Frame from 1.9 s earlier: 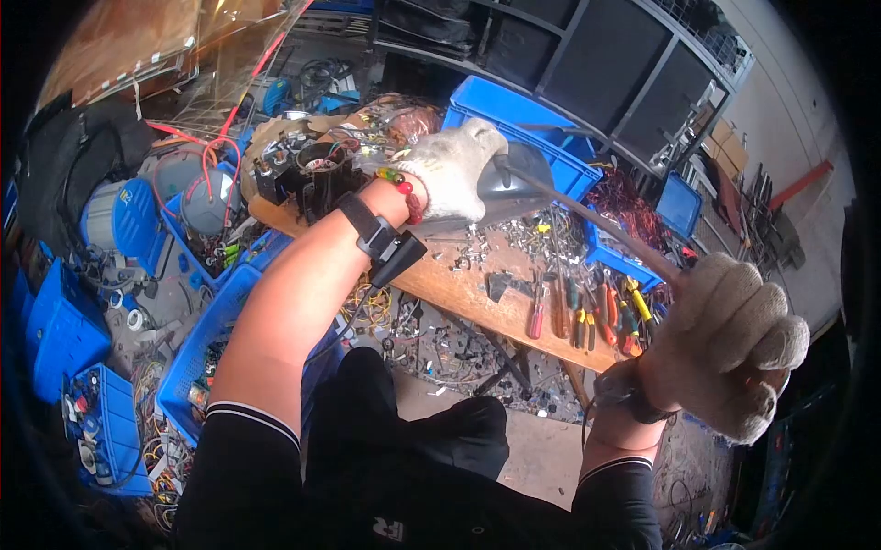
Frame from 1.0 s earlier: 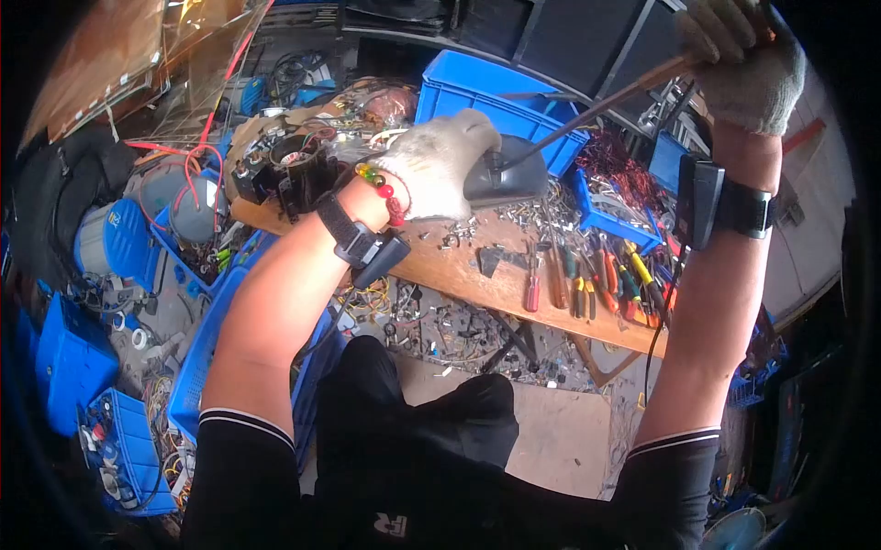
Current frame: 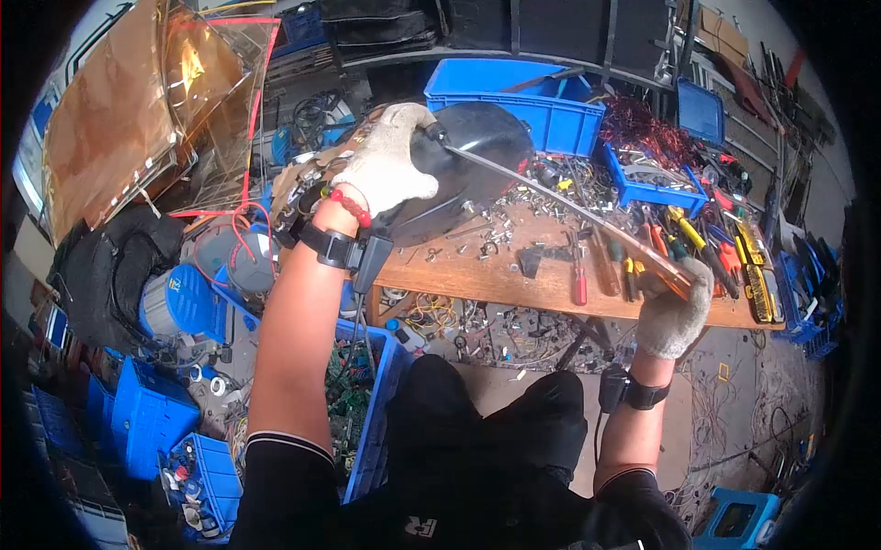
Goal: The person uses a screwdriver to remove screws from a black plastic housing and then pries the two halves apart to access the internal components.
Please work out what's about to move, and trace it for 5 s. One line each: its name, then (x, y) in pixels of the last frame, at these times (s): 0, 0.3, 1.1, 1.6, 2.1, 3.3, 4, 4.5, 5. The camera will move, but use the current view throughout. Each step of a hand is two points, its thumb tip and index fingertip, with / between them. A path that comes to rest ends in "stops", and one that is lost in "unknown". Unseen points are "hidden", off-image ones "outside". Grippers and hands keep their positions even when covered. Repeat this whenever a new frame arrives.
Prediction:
black plastic housing: (454, 168) (457, 167) (462, 170) (473, 170) (478, 170) (458, 167) (475, 174) (488, 165) (488, 167)
long amber-handled screwdriver: (571, 209) (570, 199) (595, 207) (643, 247) (636, 255) stops
red-handled screwdriver: (577, 267) (577, 267) (577, 267) (577, 267) (577, 267) (579, 272) (653, 249) (561, 156) (544, 161)
left hand: (426, 182)/(430, 122) (430, 177)/(434, 129) (430, 182)/(439, 124) (438, 165)/(438, 98) (450, 166)/(445, 98) (432, 159)/(426, 98) (461, 168)/(460, 108) (476, 168)/(474, 108) (475, 168)/(474, 109)
right hand: (704, 283)/(689, 261) (703, 279)/(689, 259) (704, 296)/(696, 276) (651, 282)/(661, 275) (639, 276)/(650, 267) (572, 291)/(589, 290) (682, 278)/(668, 262) (619, 172)/(617, 165) (578, 177)/(591, 170)

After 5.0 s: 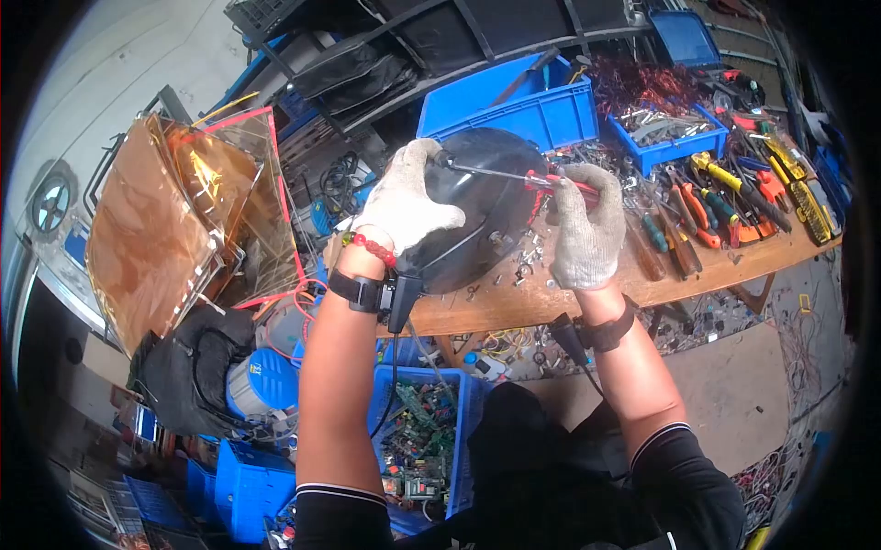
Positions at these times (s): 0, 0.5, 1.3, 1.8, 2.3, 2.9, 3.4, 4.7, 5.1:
red-handled screwdriver: (526, 177) (526, 184) (510, 198) stops
right hand: (557, 185)/(571, 170) (562, 195)/(569, 182) (533, 236)/(544, 205) (532, 236)/(540, 202) (532, 233)/(551, 201) (543, 231)/(557, 202) (552, 225)/(560, 196) stops

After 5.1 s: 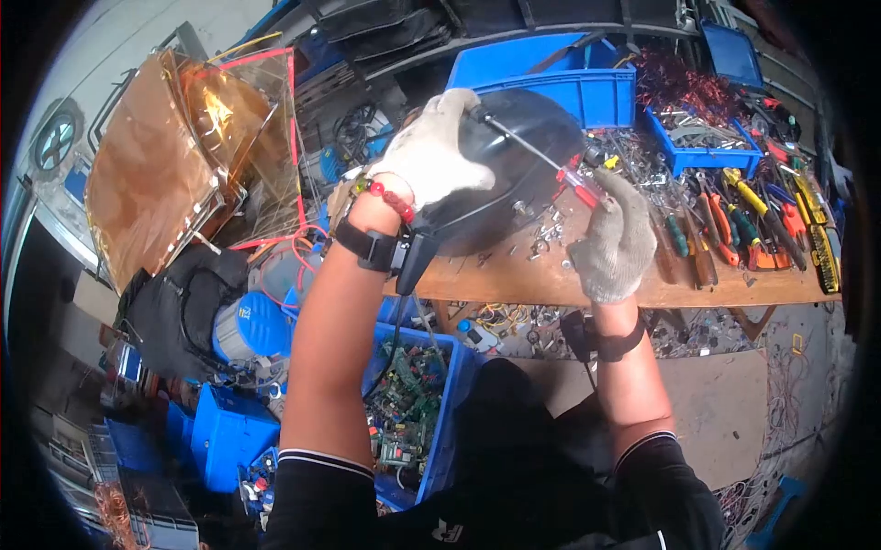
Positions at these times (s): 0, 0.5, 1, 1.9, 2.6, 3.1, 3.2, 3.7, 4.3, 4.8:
red-handled screwdriver: (553, 166) (556, 169) (565, 174) (554, 177) (558, 172) (568, 164) (572, 159) (575, 138) (564, 182) (564, 185)
left hand: (485, 177)/(470, 102) (481, 177)/(468, 108) (480, 180)/(469, 109) (479, 178)/(467, 109) (476, 183)/(465, 114) stops
right hand: (594, 198)/(602, 173) (592, 205)/(618, 174) (595, 206)/(621, 176) (579, 216)/(589, 191) (596, 198)/(586, 183) (611, 192)/(612, 178) (623, 166)/(613, 163) (632, 136)/(620, 135) (617, 206)/(611, 194) (594, 217)/(608, 201)

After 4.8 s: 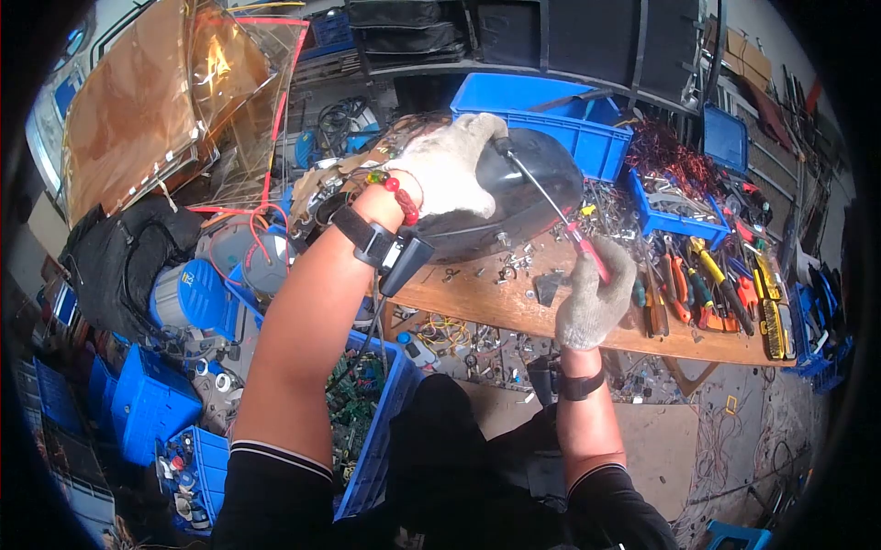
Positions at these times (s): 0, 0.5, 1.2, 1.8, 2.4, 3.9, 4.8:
red-handled screwdriver: (563, 220) (541, 220) (542, 213) (543, 214) (542, 218) (546, 216) (542, 208)
left hand: (486, 201)/(495, 136) (484, 195)/(493, 130) (479, 193)/(487, 129) (480, 195)/(486, 130) (485, 196)/(488, 133) (487, 203)/(493, 127) (482, 201)/(479, 128)
right hand: (584, 254)/(599, 242) (549, 273)/(552, 253) (547, 263)/(561, 242) (562, 258)/(569, 242) (547, 263)/(566, 242) (560, 259)/(589, 241) (559, 250)/(575, 229)

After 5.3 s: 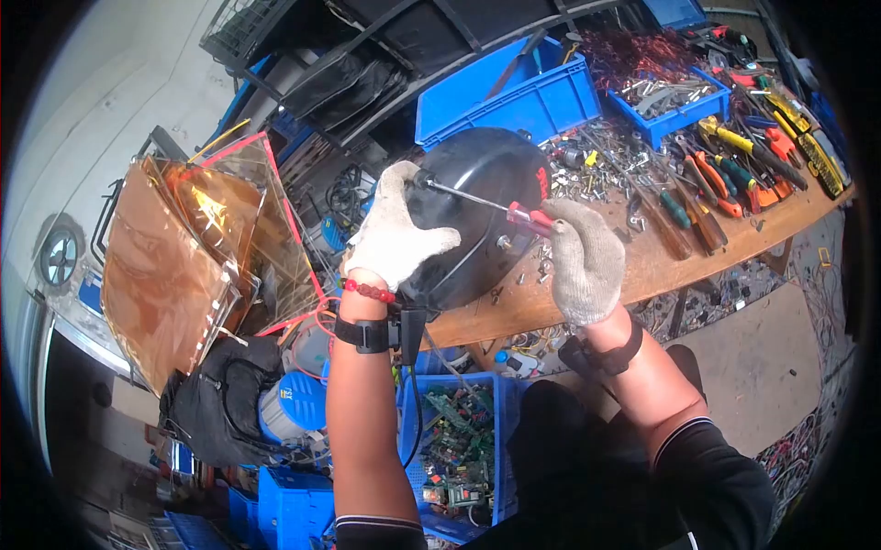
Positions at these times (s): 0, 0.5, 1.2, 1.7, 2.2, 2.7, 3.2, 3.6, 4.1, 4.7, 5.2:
black plastic housing: (468, 214) (470, 216) (480, 215) (478, 215) (476, 216) (474, 216) (477, 216) (474, 251) (479, 256) (478, 247) (472, 216)
red-handled screwdriver: (504, 209) (507, 210) (525, 211) (522, 209) (520, 205) (518, 202) (522, 176) (508, 175) (492, 174) (476, 172) (599, 168)
left hand: (454, 237)/(413, 171) (455, 236)/(417, 171) (462, 238)/(424, 170) (460, 238)/(421, 171) (457, 241)/(417, 173) (458, 238)/(417, 172) (470, 236)/(425, 168) (482, 226)/(433, 161) (478, 204)/(446, 158) (476, 202)/(430, 152) (455, 221)/(417, 161)
right hand: (546, 234)/(551, 206) (551, 229)/(560, 198) (572, 228)/(583, 193) (565, 227)/(577, 189) (566, 218)/(572, 188) (554, 217)/(564, 187) (500, 179)/(507, 171) (458, 177)/(475, 171) (464, 170)/(479, 171) (463, 176)/(476, 173) (554, 163)/(558, 160)

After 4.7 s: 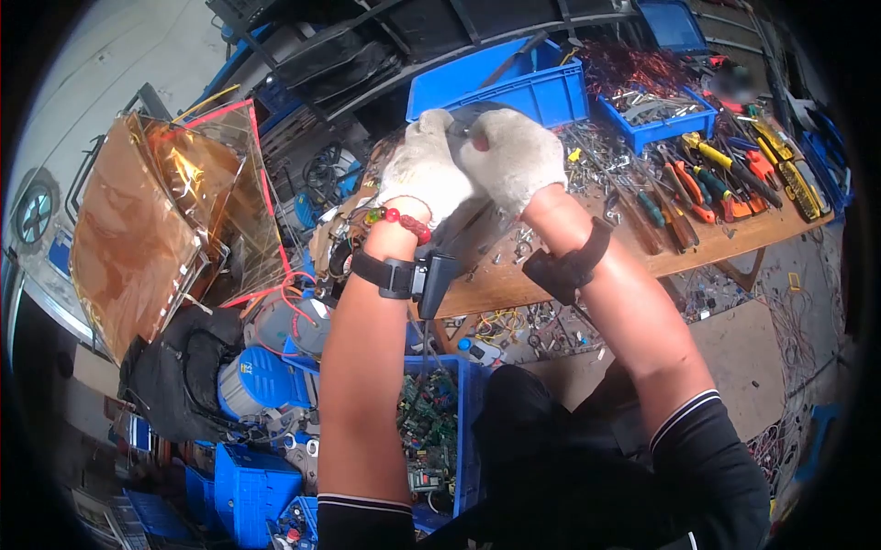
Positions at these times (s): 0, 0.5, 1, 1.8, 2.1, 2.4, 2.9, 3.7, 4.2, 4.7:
black plastic housing: (472, 213) (469, 184) stops
red-handled screwdriver: (480, 142) (593, 153) (554, 136) (522, 146) (523, 147) (521, 153) (508, 175) (512, 169) stops
left hand: (476, 170)/(436, 121) (453, 186)/(422, 127) (455, 192)/(423, 128) stops
right hand: (470, 142)/(480, 143) (553, 142)/(555, 142) (631, 95)/(606, 105) (574, 125)/(565, 130) (578, 129)/(566, 133) (567, 146)/(565, 145) (527, 203)/(541, 174) (546, 188)/(559, 157) stops

